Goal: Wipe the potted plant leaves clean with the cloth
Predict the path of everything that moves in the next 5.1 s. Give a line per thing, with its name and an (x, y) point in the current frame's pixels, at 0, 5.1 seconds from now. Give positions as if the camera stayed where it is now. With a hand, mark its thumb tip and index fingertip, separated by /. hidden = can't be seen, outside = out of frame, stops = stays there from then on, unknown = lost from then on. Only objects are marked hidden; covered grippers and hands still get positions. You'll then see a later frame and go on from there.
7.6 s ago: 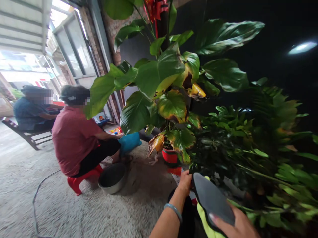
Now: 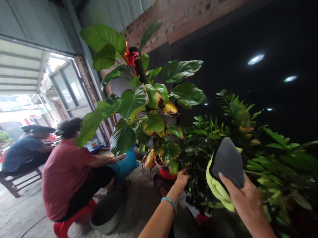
yellow-green and gray cloth: (225, 173) (263, 228)
left hand: (193, 176)/(192, 168) (240, 219)/(239, 223)
right hand: (219, 177)/(219, 176) (264, 212)/(259, 207)

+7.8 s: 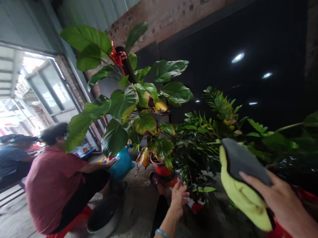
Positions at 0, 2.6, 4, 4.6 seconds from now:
yellow-green and gray cloth: (243, 182) (200, 205) (180, 195) (191, 190)
left hand: (187, 184)/(183, 181) (178, 193)/(188, 196) (179, 192)/(178, 189) (190, 191)/(190, 183)
right hand: (238, 173)/(237, 170) (206, 203)/(205, 201) (232, 188)/(234, 186) (216, 178)/(216, 178)

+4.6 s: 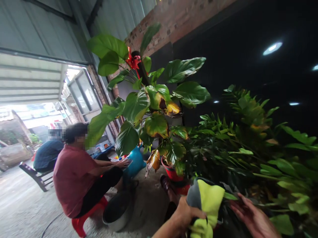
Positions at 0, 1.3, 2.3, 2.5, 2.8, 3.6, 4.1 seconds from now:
yellow-green and gray cloth: (205, 205) (184, 168) (219, 223) (227, 233) (226, 234) (215, 219) (234, 175)
left hand: (205, 205)/(204, 196) (185, 167)/(181, 161) (219, 237)/(221, 217) outside/(234, 231) outside/(235, 237) (215, 223)/(212, 207) (233, 183)/(225, 168)
right hand: (239, 195)/(239, 196) (239, 200)/(242, 199) (233, 218)/(233, 219) (235, 219)/(234, 222) (241, 221)/(238, 223) (275, 221)/(278, 221) (255, 208)/(260, 212)

